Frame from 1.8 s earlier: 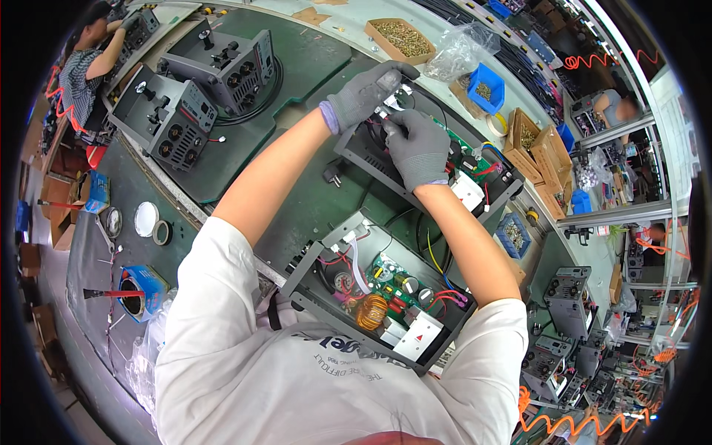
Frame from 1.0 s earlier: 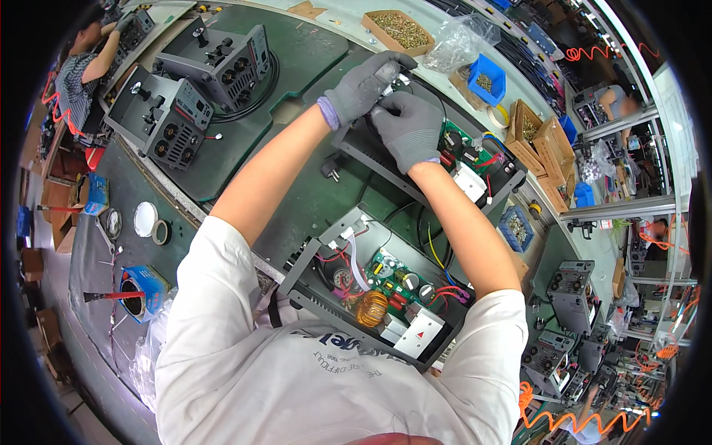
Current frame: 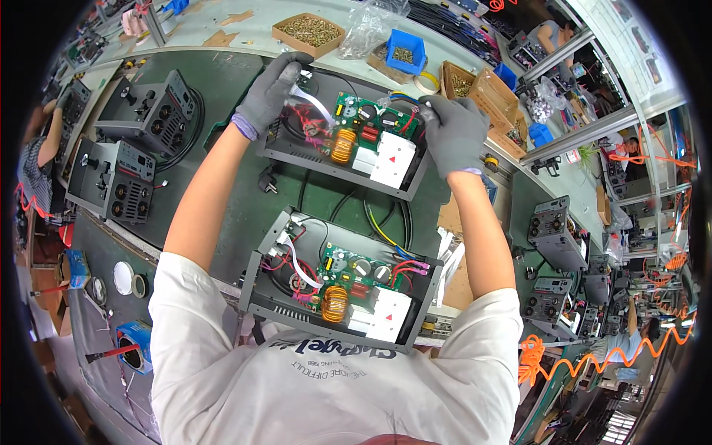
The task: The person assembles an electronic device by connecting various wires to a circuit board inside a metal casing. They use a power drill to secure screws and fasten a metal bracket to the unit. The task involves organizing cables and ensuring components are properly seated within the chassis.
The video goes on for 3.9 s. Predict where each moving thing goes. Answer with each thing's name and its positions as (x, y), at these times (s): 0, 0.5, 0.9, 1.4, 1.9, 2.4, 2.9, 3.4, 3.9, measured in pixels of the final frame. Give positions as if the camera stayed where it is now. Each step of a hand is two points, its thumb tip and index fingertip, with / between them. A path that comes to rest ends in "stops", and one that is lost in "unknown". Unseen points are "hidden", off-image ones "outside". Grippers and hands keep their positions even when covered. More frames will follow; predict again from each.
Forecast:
open gray welder chassis: (349, 131) (346, 141) (344, 146) (343, 145) (342, 147) (345, 148) (345, 146) (343, 147) (344, 142)
left hand: (296, 66)/(305, 59) (295, 72)/(306, 65) (297, 76)/(306, 67) (295, 84)/(307, 72) (296, 88)/(306, 76) (305, 99)/(305, 81) (309, 96)/(305, 79) (302, 97)/(303, 79) (305, 88)/(303, 73)
right hand: (424, 110)/(424, 102) (413, 124)/(412, 119) (417, 126)/(417, 121) (415, 128)/(422, 127) (415, 131)/(420, 129) (417, 130)/(419, 126) (419, 130)/(415, 125) (413, 126)/(414, 107) (394, 117)/(393, 103)

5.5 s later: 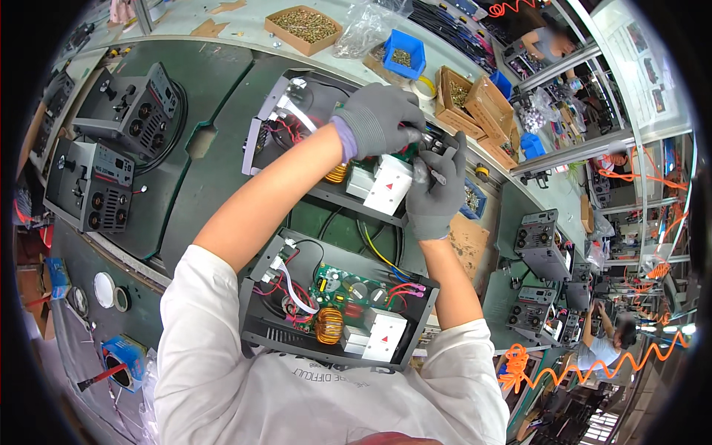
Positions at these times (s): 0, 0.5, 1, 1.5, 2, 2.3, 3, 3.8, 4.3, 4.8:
left hand: (415, 135)/(413, 125) (422, 144)/(420, 135) (427, 148)/(426, 141) (430, 168)/(439, 152) (413, 143)/(415, 135) (411, 144)/(416, 138) (422, 147)/(419, 143) (378, 132)/(398, 107) (407, 132)/(411, 121) (408, 140)/(417, 126)
right hand: (420, 160)/(425, 153) (422, 170)/(427, 161) (421, 169)/(424, 163) (424, 151)/(430, 144) (428, 164)/(459, 151) (428, 167)/(459, 154) (430, 172)/(455, 159) (400, 144)/(409, 126) (424, 160)/(431, 151) (421, 161)/(429, 151)

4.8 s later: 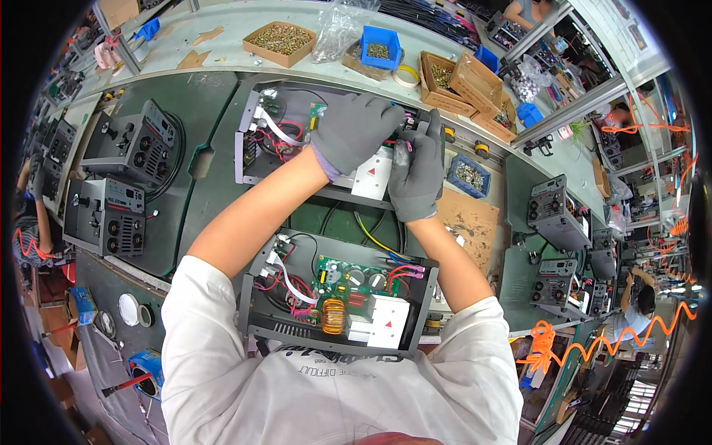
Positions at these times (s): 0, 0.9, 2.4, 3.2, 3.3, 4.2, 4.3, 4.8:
open gray welder chassis: (334, 142) (341, 147) (359, 146) (369, 133) (373, 139) (436, 201) stops
green conveyor pallet: (317, 215) (317, 215) (317, 215) (317, 215) (317, 215) (317, 215) (330, 212) (317, 199)
left hand: (386, 126)/(392, 111) (393, 133)/(402, 121) (383, 121)/(391, 117) (347, 135)/(354, 107) (332, 124)/(336, 97) (228, 169)/(218, 148) (219, 203)/(209, 181) (188, 203)/(165, 197)
right hand: (401, 143)/(407, 133) (399, 151)/(403, 142) (398, 142)/(417, 127) (418, 109)/(414, 102) (443, 137)/(443, 127) (461, 255)/(463, 252) (457, 256)/(462, 253) (459, 259)/(465, 257)

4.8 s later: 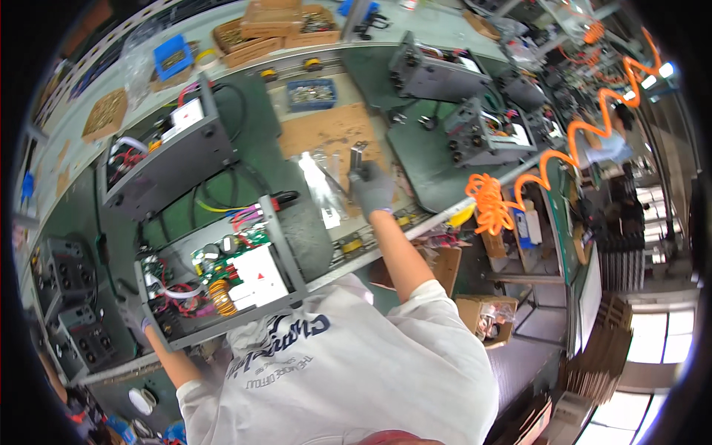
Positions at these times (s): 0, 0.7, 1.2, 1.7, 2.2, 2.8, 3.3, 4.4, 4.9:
open gray welder chassis: (167, 156) (167, 156) (167, 156) (167, 156) (167, 156) (167, 156) (167, 156) (167, 156) (283, 105)
green conveyor pallet: (211, 206) (242, 192) (283, 182) stops
L-shaped metal bracket: (356, 165) (438, 127) (328, 108) (309, 125) (228, 218) (183, 214) (174, 236) (219, 212) (267, 75)
L-shaped metal bracket: (336, 184) (425, 138) (345, 112) (325, 126) (240, 216) (231, 244) (233, 247) (218, 239) (218, 239)
small silver bolt: hidden hidden hidden hidden hidden (189, 237) (182, 239) (211, 190) hidden
left hand: (126, 281)/(111, 290) (186, 254)/(150, 265) (186, 252)/(171, 247) (192, 272)/(189, 263) (185, 273)/(181, 265) (183, 230)/(184, 216) (183, 235)/(187, 216) (213, 219)/(217, 210) (235, 104)/(219, 106)
right hand: (351, 172)/(358, 167) (430, 135)/(434, 122) (325, 112)/(337, 95) (306, 128)/(310, 114) (216, 218)/(218, 201) (176, 235)/(178, 234) (195, 233)/(174, 229) (206, 197)/(207, 188) (258, 71)/(260, 67)

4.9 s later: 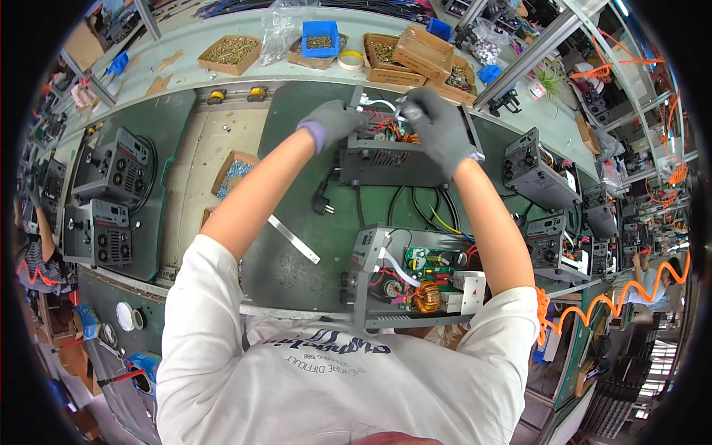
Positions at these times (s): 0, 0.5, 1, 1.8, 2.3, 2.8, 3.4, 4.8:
open gray welder chassis: (406, 145) (418, 144) stops
L-shaped metal bracket: (409, 113) (390, 151) (388, 162) stops
left hand: (361, 118)/(341, 110) (366, 117)/(361, 95) (366, 116)/(366, 97) stops
right hand: (404, 106)/(406, 102) (369, 144)/(368, 139) (355, 148)/(359, 145) (355, 147)/(360, 145) (349, 151)/(355, 148) (354, 151)/(355, 149) (355, 146)/(358, 145) (356, 143)/(358, 144)

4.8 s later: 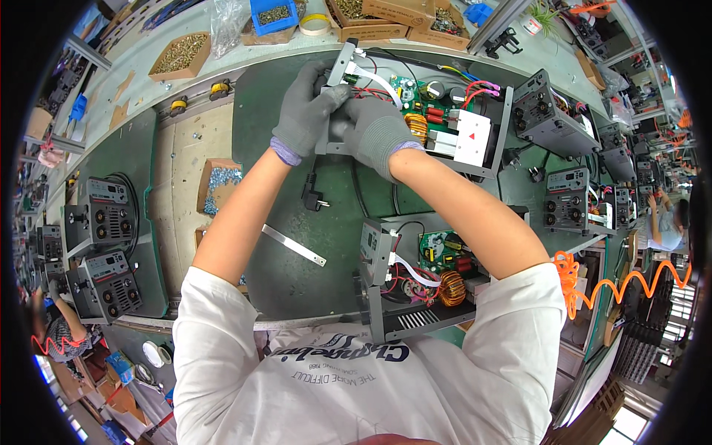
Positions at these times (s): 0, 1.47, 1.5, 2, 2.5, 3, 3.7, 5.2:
open gray welder chassis: (414, 113) (406, 98) stops
open gray welder chassis: (436, 275) (436, 275) (436, 275) (436, 275) (436, 275) (436, 275) (436, 275) (441, 261)
L-shaped metal bracket: (294, 245) (283, 240) (285, 238) (289, 232) (203, 266) (238, 253) (297, 288) (433, 298)
small silver bolt: hidden hidden hidden (248, 257) (236, 257) (273, 278) (335, 266) hidden
left hand: (342, 88)/(336, 69) (206, 232)/(218, 225) (210, 235)/(221, 229) (241, 251)/(254, 243) (222, 256)/(249, 237) (260, 275)/(296, 262) (305, 323)/(328, 294) (387, 340)/(356, 251)
right hand: (337, 121)/(341, 121) (270, 230)/(281, 212) (272, 231)/(282, 213) (275, 220)/(280, 209) (246, 261)/(228, 253) (287, 275)/(269, 263) (335, 293)/(317, 250) (393, 303)/(393, 299)

